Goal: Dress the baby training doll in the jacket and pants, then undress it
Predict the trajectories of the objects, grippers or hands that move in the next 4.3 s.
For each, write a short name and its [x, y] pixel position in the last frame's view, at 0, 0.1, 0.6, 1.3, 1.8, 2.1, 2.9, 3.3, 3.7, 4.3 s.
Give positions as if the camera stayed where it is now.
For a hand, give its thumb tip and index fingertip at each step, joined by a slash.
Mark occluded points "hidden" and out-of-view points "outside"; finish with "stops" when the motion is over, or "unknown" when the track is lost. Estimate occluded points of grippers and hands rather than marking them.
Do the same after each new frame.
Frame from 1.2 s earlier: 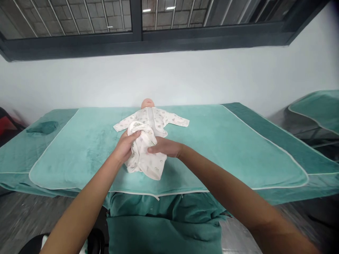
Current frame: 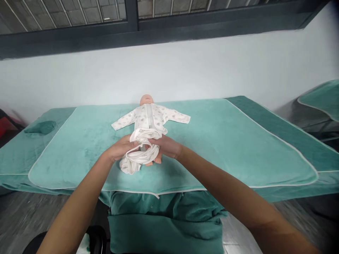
white patterned baby pants: [142, 150] [143, 151] [155, 160] [160, 161] [155, 150] [153, 152] [152, 142] [150, 141] [151, 146] [150, 146]
left hand: [144, 143]/[148, 142] [145, 149]/[149, 143] [154, 155]/[156, 150] [169, 156]/[168, 147] [156, 142]/[159, 136] [157, 140]/[156, 142] [149, 125]/[151, 133] [152, 126]/[148, 131] [152, 135]/[150, 140] [150, 136]/[149, 139]
right hand: [147, 139]/[145, 144] [148, 139]/[145, 141] [156, 160]/[154, 155] [167, 154]/[167, 149] [163, 146]/[169, 145] [171, 147]/[168, 139] [157, 132]/[156, 131] [150, 134]/[151, 135] [150, 127]/[147, 132] [150, 131]/[145, 132]

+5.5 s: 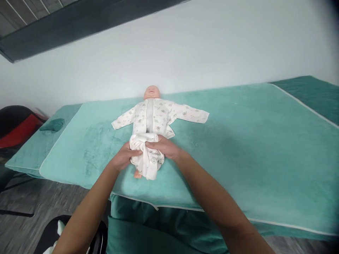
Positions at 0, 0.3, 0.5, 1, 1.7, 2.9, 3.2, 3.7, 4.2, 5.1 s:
white patterned baby pants: [147, 155] [142, 154] [146, 153] [146, 151] [148, 149] [147, 151] [145, 151] [140, 167] [139, 168] [133, 168]
left hand: [142, 152]/[144, 144] [142, 137]/[144, 142] [140, 141]/[146, 141] [142, 142]/[143, 135] [148, 158]/[140, 129] [139, 151]/[142, 134] [134, 148]/[137, 146] [135, 179]/[134, 167] [134, 175]/[137, 167] [125, 176]/[128, 167]
right hand: [145, 144]/[140, 144] [147, 163]/[140, 151] [149, 141]/[143, 141] [147, 157]/[139, 144] [148, 149]/[140, 141] [146, 163]/[137, 142] [138, 158]/[134, 147] [139, 165]/[138, 159] [135, 166]/[137, 157] [129, 166]/[133, 158]

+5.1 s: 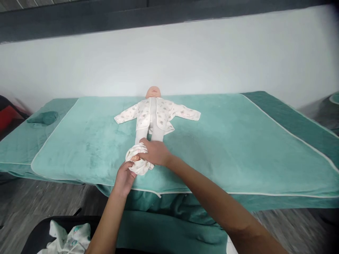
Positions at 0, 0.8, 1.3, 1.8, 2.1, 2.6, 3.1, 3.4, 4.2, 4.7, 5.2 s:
white patterned baby pants: [139, 158] [141, 150] [148, 153] [148, 153] [148, 153] [148, 156] [153, 142] [153, 140] [154, 144] [155, 142] [151, 137]
baby training doll: [151, 122] [153, 118] [153, 118] [153, 118] [153, 118] [153, 118] [153, 116] [154, 113] [154, 113] [154, 113] [151, 111]
left hand: [136, 162]/[136, 156] [134, 153]/[133, 145] [149, 129]/[148, 121] [121, 123]/[117, 121] [137, 129]/[136, 129] [140, 151]/[140, 150] [140, 127]/[139, 129] [141, 126]/[140, 129] [143, 142]/[145, 141] [142, 137]/[141, 136] [140, 125]/[138, 127]
right hand: [138, 154]/[142, 147] [147, 152]/[143, 143] [155, 124]/[157, 124] [199, 126]/[201, 130] [172, 136]/[173, 138] [162, 150]/[165, 149] [167, 126]/[169, 130] [166, 125]/[168, 128] [168, 130]/[168, 131] [167, 130]/[166, 121] [164, 122]/[164, 119]

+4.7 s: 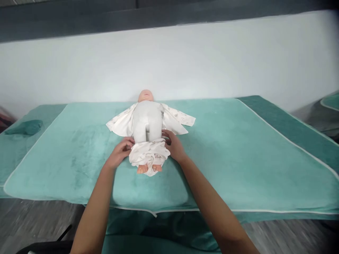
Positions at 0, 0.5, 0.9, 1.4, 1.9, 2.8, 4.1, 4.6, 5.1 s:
white patterned baby pants: [149, 154] [145, 148] [145, 148] [145, 148] [145, 149] [148, 144] [152, 143] [149, 142] [147, 142]
left hand: [134, 151]/[132, 150] [131, 138]/[129, 138] [132, 143]/[132, 139] [136, 148]/[136, 139] [130, 139]/[127, 137] [132, 124]/[130, 128] [138, 122]/[138, 124] [136, 120]/[139, 119] [135, 118]/[138, 118]
right hand: [162, 142]/[161, 132] [157, 133]/[158, 130] [156, 136]/[156, 133] [156, 139]/[156, 134] [158, 134]/[157, 133] [161, 123]/[162, 127] [158, 115]/[163, 123] [158, 114]/[159, 122] [158, 125]/[158, 125]

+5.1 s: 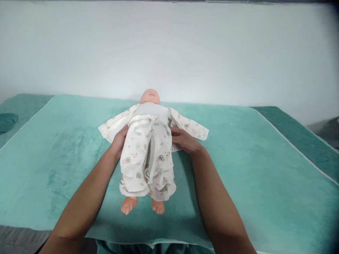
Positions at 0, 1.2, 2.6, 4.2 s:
white patterned baby pants: [148, 155] [149, 154] [153, 152] [152, 148]
left hand: [136, 126]/[139, 124] [135, 127]/[136, 127] [136, 114]/[134, 113] [129, 128]/[133, 124]
right hand: [166, 139]/[165, 137] [164, 127]/[166, 127] [161, 114]/[164, 117] [167, 125]/[164, 123]

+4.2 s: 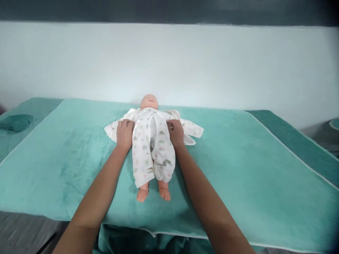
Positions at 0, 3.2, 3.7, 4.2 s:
left hand: [133, 128]/[136, 124] [144, 130]/[144, 129] [142, 129]/[141, 129] unknown

